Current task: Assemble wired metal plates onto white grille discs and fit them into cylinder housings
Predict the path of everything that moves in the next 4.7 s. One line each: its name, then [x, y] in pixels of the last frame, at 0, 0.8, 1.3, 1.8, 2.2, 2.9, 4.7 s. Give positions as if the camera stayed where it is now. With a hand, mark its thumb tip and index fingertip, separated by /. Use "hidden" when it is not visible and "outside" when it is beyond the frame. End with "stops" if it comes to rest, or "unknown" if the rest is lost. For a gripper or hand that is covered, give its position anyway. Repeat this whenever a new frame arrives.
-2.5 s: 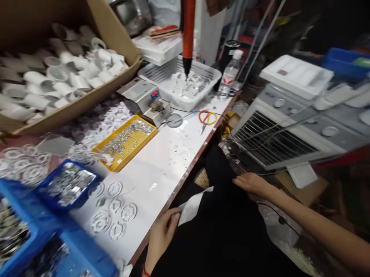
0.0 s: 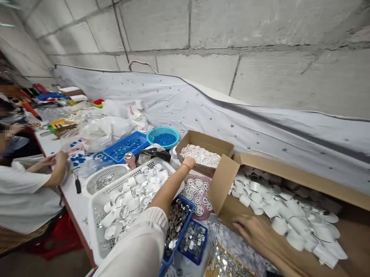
handful of white grille discs: hidden hidden [195, 160] [200, 152] [201, 148] [197, 187] hidden
right hand: [237, 220]/[232, 225] [207, 156]/[215, 159] [201, 156]/[207, 160] [202, 147]/[203, 149] [205, 146]/[208, 144] [202, 177]/[202, 180] unknown

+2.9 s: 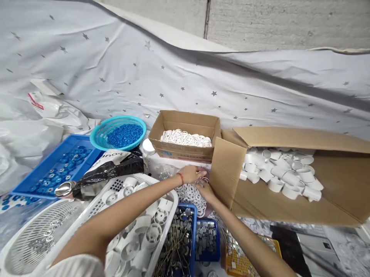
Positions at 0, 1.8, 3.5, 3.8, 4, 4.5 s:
handful of white grille discs: hidden [185, 143] [206, 187] hidden hidden hidden

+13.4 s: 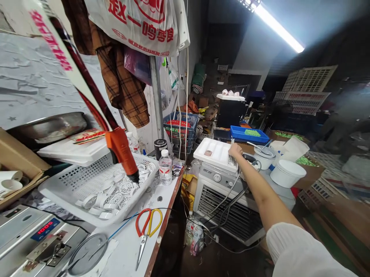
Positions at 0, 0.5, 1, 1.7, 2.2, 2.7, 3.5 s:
bundle of white wires: [232, 154] [238, 146] [178, 188] outside hidden hidden hidden
right hand: [229, 146]/[233, 146] [238, 132]/[242, 132] [171, 171]/[170, 177] outside outside unknown

